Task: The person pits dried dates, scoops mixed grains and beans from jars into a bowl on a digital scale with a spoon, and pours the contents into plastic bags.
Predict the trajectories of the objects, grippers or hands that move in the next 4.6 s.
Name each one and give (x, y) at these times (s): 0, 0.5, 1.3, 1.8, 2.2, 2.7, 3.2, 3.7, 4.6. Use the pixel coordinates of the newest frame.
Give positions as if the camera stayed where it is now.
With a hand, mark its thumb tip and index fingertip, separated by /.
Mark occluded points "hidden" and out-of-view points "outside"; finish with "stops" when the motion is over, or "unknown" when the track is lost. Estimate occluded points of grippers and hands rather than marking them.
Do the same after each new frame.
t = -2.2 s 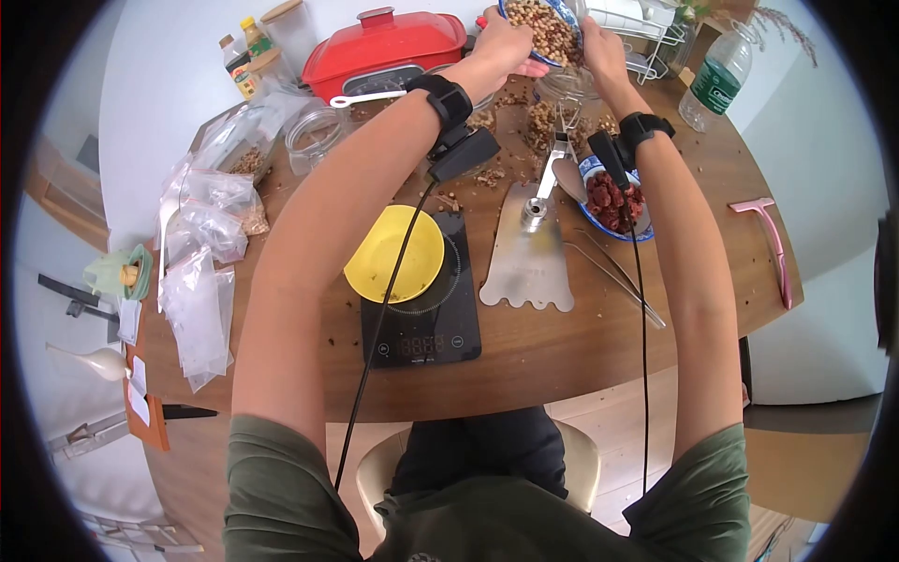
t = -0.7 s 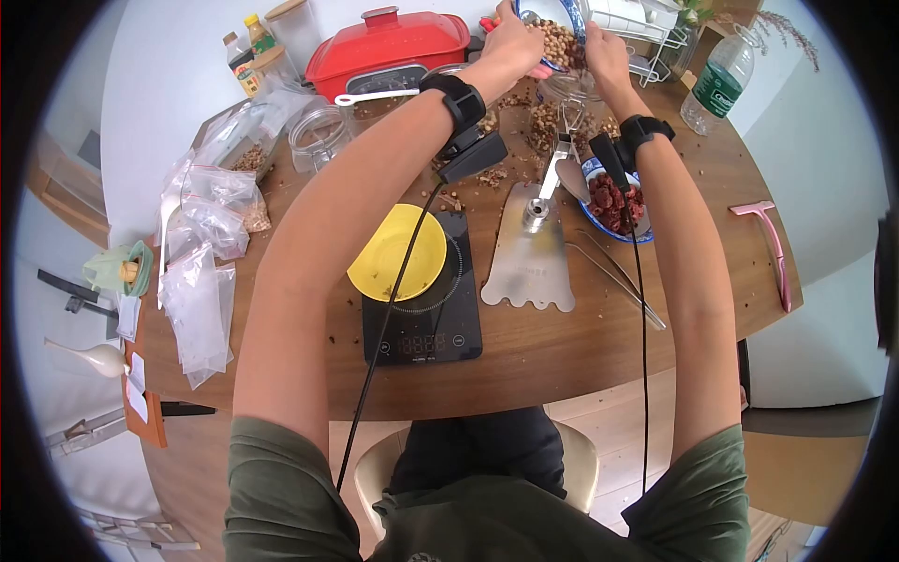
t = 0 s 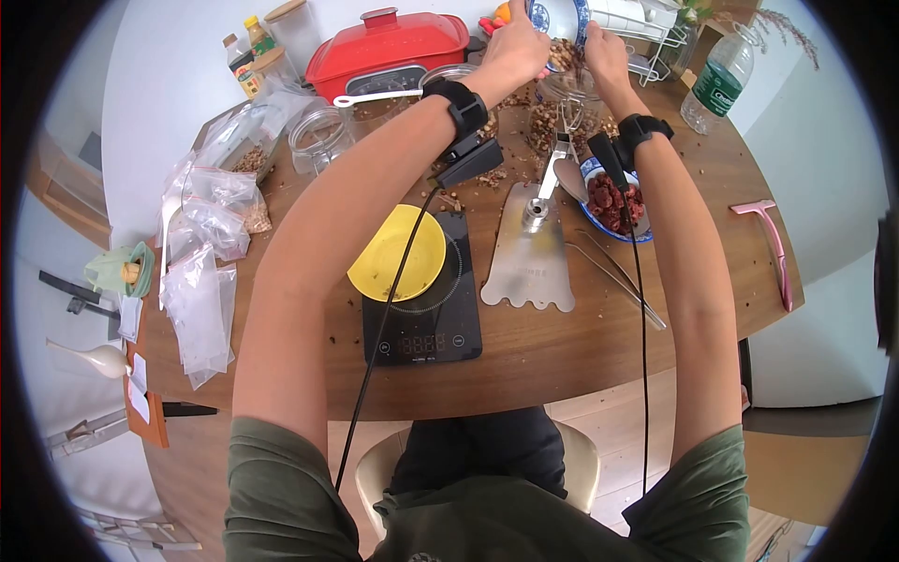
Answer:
blue and white porcelain bowl: (559, 24) (575, 22) (483, 11) (246, 216) (294, 251) (293, 253) (255, 288) stops
left hand: (540, 30)/outside (540, 36)/outside (469, 5)/outside (231, 258)/(250, 255) (283, 280)/(295, 277) (279, 278)/(291, 275) (232, 276)/(249, 248) (309, 202)/(337, 222) (315, 213)/(336, 244)
right hand: (593, 23)/(586, 37) (593, 34)/(587, 38) (595, 16)/(580, 28) (588, 18)/(576, 31) (586, 19)/(576, 32) (586, 18)/(577, 28) outside (632, 111)/(607, 88) (458, 241)/(454, 223)

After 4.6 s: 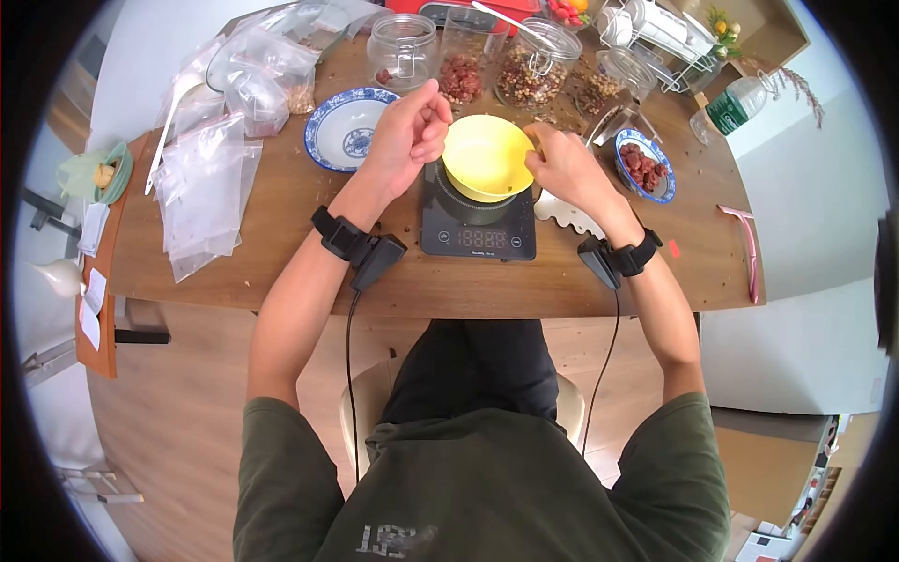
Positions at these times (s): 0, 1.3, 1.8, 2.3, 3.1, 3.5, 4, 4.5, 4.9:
metal tweezers: hidden (629, 213) (680, 189) (671, 184) (673, 180) (655, 193) (615, 174) (618, 165) (619, 167)
dried red date: hidden hidden hidden hidden (651, 162) (618, 171) (571, 159) (588, 151) (587, 151)
right hand: (538, 154)/(531, 141) (633, 228)/(644, 221) (685, 218)/(690, 215) (682, 197)/(690, 198) (688, 196)/(692, 195) (680, 213)/(683, 208) (640, 193)/(644, 185) (639, 183)/(643, 177) (644, 186)/(648, 181)

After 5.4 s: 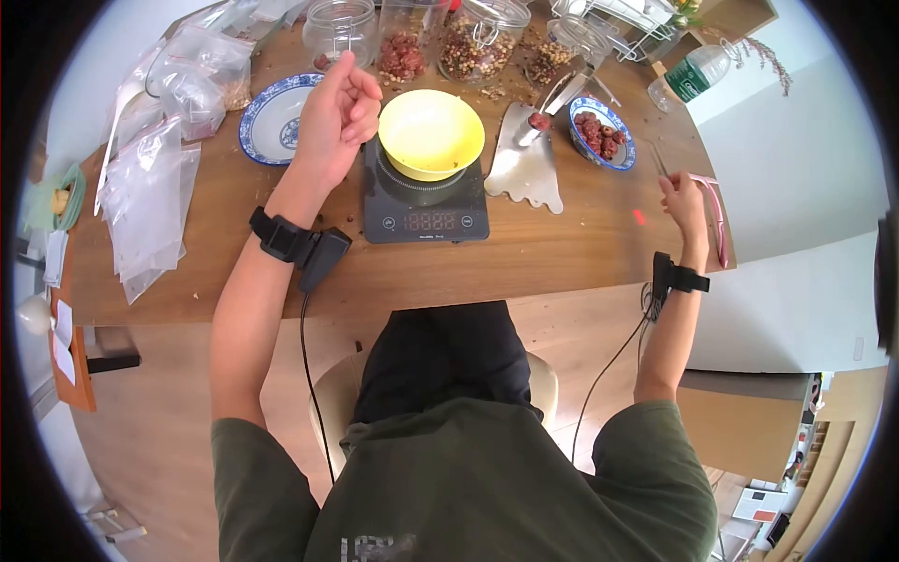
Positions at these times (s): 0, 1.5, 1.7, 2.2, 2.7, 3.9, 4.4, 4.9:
metal tweezers: (662, 166) hidden hidden hidden hidden (642, 181) (682, 171) (578, 138)
right hand: (662, 176)/(667, 181) (520, 59)/(543, 81) (509, 67)/(537, 95) (510, 68)/(538, 96) (513, 57)/(548, 89) (640, 193)/(650, 193) (683, 186)/(683, 191) (608, 159)/(611, 151)

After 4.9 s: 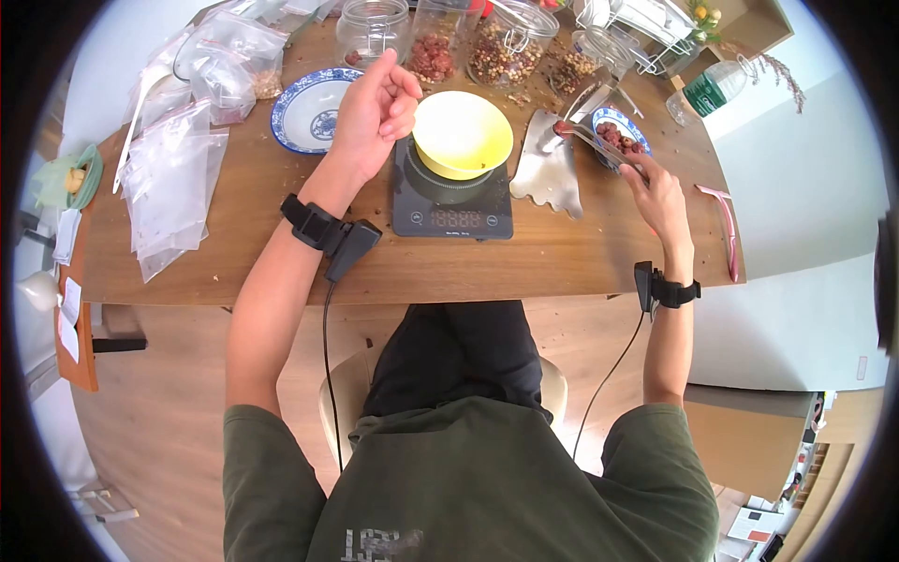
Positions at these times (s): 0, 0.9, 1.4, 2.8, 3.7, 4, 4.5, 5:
metal tweezers: (601, 146) (567, 139) (554, 129) hidden (666, 205) stops
white long-handled spoon: (508, 13) (508, 13) (508, 13) (508, 13) outside outside outside outside
dried red date: (562, 128) (522, 116) (471, 161) stops
right hand: (628, 168)/(631, 161) (598, 169)/(601, 157) (586, 156)/(589, 141) (595, 11)/outside outside outside outside outside

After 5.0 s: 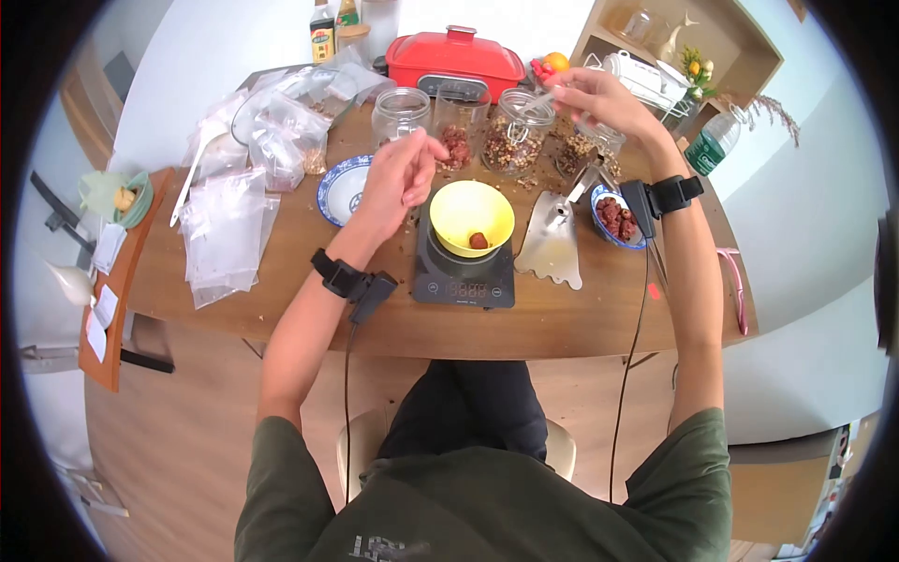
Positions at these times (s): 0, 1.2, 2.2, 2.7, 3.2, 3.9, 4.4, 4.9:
white long-handled spoon: (542, 100) (535, 88) (495, 81) (459, 78) (443, 178) (522, 57) (523, 91) (498, 90)
left hand: (422, 133)/(444, 154) (536, 68)/(526, 90) (463, 52)/(479, 67) (401, 50)/(421, 61) (417, 138)/(428, 162) (495, 20)/(499, 42) (513, 64)/(518, 83) (465, 61)/(483, 78)
right hand: (558, 91)/(549, 89) (691, 121)/(683, 123) (691, 121)/(681, 121) (627, 145)/(636, 161) (611, 163)/(623, 179) (634, 161)/(645, 177) (658, 157)/(665, 178) (659, 154)/(664, 173)

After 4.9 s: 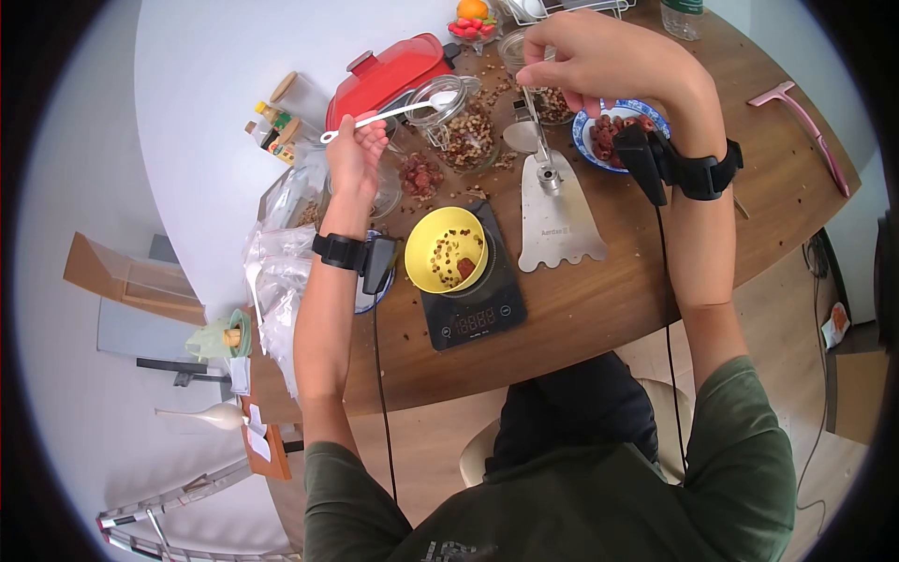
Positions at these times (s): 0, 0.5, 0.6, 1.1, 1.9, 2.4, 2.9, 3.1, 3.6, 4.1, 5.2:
white long-handled spoon: (391, 114) (332, 143) (331, 176) (378, 261) (361, 198) (405, 107) outside (532, 19) (547, 30) (582, 18) (452, 153)
left hand: (343, 118)/(373, 114) (277, 166)/(304, 152) (274, 195)/(301, 181) (345, 262)/(370, 257) (370, 189)/(377, 163) (386, 142)/(390, 121) (271, 182)/(281, 152) (275, 179)/(286, 153) (233, 202)/(241, 186) (237, 195)/(250, 187) (389, 165)/(405, 163)
right hand: (530, 71)/(568, 82) (534, 83)/(572, 97) (525, 87)/(564, 102) (518, 104)/(551, 112) (386, 230)/(349, 194) (411, 113)/(347, 108) outside outside (547, 3)/(549, 16) outside (441, 77)/(449, 100)

